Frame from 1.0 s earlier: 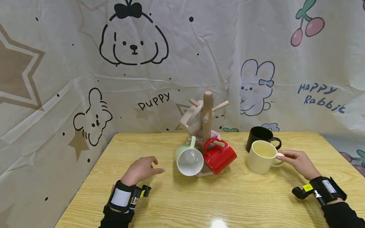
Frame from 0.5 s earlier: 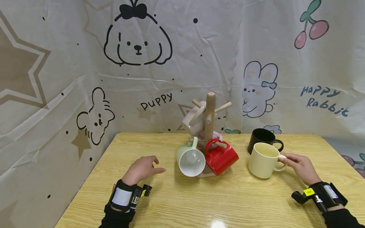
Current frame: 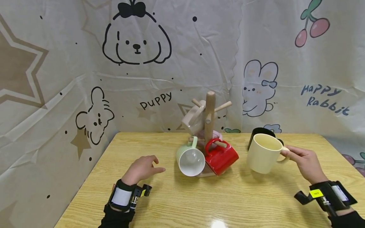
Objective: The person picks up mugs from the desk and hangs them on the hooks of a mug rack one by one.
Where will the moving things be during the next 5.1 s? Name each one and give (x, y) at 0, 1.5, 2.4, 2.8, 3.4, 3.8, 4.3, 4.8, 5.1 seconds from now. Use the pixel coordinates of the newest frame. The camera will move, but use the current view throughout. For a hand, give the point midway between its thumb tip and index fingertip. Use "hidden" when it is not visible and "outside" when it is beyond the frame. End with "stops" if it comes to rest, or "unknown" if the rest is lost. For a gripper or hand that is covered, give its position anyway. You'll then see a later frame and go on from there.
pale yellow mug: (265, 153) (219, 165) (213, 172) (209, 175) (204, 180) (203, 180) (196, 163) (191, 135) (193, 136)
left hand: (159, 166) (158, 165) (158, 158) (179, 152) (199, 167) (200, 166) (188, 150) (182, 128) (184, 128)
right hand: (274, 147) (233, 154) (226, 158) (222, 160) (217, 165) (216, 165) (244, 144) (250, 142) (244, 144)

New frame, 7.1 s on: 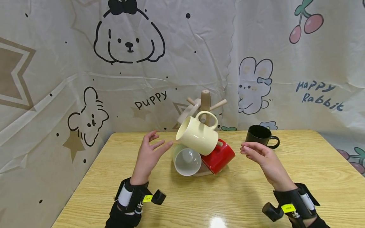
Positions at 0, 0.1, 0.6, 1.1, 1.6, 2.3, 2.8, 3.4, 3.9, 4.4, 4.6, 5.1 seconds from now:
pale yellow mug: (198, 135) (198, 135) (198, 135) (198, 135) (198, 135) (198, 135) (197, 136) (187, 130) (183, 123) (186, 116) stops
wooden mug rack: (205, 120) (205, 120) (205, 120) (205, 120) (205, 120) (204, 120) (207, 122) (206, 126) (200, 126) stops
left hand: (161, 136) (157, 137) (154, 144) (155, 164) (157, 166) (159, 162) stops
right hand: (236, 146) (237, 145) (238, 145) (229, 148) (221, 114) (212, 108) (218, 111) (220, 121) (207, 122) (201, 119) (200, 119) (206, 130)

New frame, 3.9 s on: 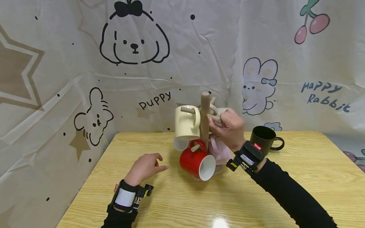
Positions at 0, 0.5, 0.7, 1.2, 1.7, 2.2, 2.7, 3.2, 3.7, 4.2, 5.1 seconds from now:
pale yellow mug: (187, 123) (190, 116) stops
black mug: (263, 139) (263, 139) (263, 139) (263, 139) (263, 139) (263, 139) (261, 141) (266, 129) (270, 144) hidden (216, 173)
right hand: (212, 122) (205, 120) (204, 119) (210, 130) (250, 127) (267, 138) (270, 139) (277, 132) (284, 143) (271, 151) (231, 164)

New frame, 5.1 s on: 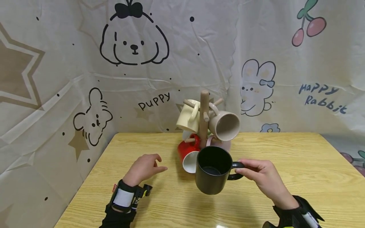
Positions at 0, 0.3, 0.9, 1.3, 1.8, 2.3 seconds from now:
black mug: (213, 170) (211, 173) (208, 176) (205, 180) (205, 179) (191, 141)
left hand: (161, 164) (161, 162) (178, 153) (202, 167) (202, 165) (183, 136)
right hand: (229, 164) (226, 166) (222, 166) (220, 169) (222, 165) (231, 156)

